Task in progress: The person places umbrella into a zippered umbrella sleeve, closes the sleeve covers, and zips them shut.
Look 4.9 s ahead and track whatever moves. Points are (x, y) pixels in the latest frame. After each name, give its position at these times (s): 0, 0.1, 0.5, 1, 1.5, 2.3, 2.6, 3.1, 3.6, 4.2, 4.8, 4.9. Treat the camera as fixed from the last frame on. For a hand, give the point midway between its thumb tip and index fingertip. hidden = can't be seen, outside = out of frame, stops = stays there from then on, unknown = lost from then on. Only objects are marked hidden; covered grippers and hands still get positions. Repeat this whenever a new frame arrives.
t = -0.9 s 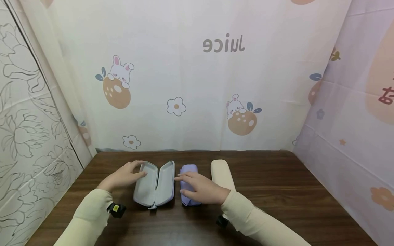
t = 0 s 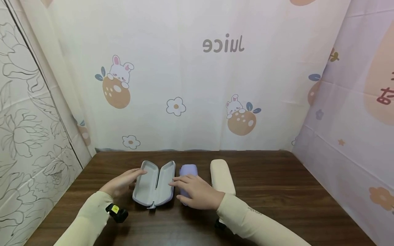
folded purple umbrella: (190, 184) (190, 184) (190, 184) (190, 184) (191, 185) (190, 185) (189, 184) (189, 184) (191, 171) (179, 174) (170, 180) (169, 181)
left hand: (149, 172) (149, 173) (155, 176) (156, 176) (157, 176) stops
right hand: (179, 191) (179, 192) (183, 193) (189, 183) (199, 174) (197, 174) (196, 174) (194, 171) (198, 160) (187, 162) (179, 167) (178, 168)

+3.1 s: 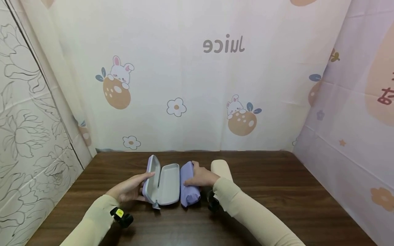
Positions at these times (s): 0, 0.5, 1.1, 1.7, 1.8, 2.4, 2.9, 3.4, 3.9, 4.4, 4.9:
purple zippered umbrella case: (161, 183) (161, 183) (160, 183) (158, 184) (158, 183) (158, 184) (159, 184) (162, 182) (166, 181) (170, 183) (170, 185)
folded purple umbrella: (189, 184) (191, 172) (179, 174) (170, 180) (170, 181) (170, 183) (170, 183) (171, 184) (175, 186) hidden hidden
left hand: (159, 176) (159, 175) (160, 176) (161, 177) (160, 177) (160, 176) (161, 174) (166, 174) (173, 176) (176, 179) (177, 180)
right hand: (195, 172) (198, 160) (187, 163) (179, 168) (179, 169) (179, 172) (179, 177) (181, 181) (182, 183) (185, 182) (186, 181)

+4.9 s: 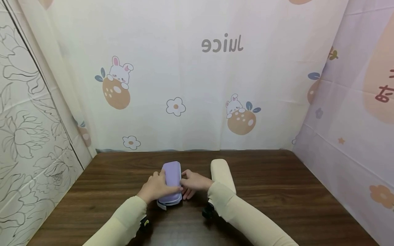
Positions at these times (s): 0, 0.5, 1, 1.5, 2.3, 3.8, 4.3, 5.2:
purple zippered umbrella case: (171, 184) (171, 184) (172, 181) (174, 178) (179, 169) (188, 162) (189, 158) (189, 158)
left hand: (177, 179) (177, 180) (175, 177) (178, 175) (185, 176) (185, 168) (185, 160) (188, 157)
right hand: (186, 181) (183, 180) (183, 176) (187, 173) (190, 168) (203, 161) (208, 156) (195, 160)

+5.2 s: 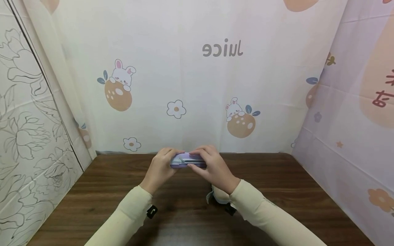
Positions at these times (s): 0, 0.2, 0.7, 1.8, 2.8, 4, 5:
left hand: (188, 160) (189, 159) (188, 160) (187, 159) (183, 159) (180, 158) (178, 159)
right hand: (195, 162) (190, 162) (186, 163) (194, 162) (201, 161) (207, 160) (212, 159)

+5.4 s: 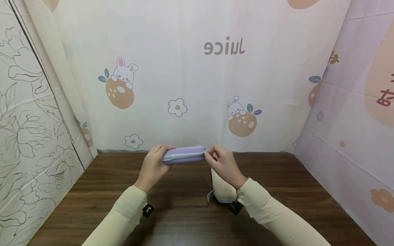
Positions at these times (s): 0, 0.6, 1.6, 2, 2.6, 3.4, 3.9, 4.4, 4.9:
left hand: (179, 156) (178, 155) (179, 155) (182, 155) (185, 157) (192, 154) (193, 155) (190, 154) (188, 153)
right hand: (212, 156) (213, 155) (215, 150) (210, 148) (204, 154) stops

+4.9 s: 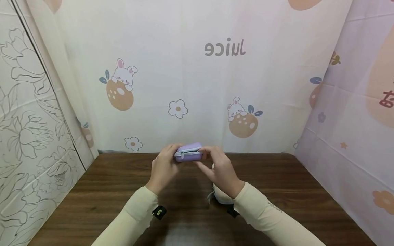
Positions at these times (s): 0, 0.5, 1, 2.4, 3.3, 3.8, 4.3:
right hand: (204, 158) (199, 160) (195, 162) (201, 159) (208, 157) stops

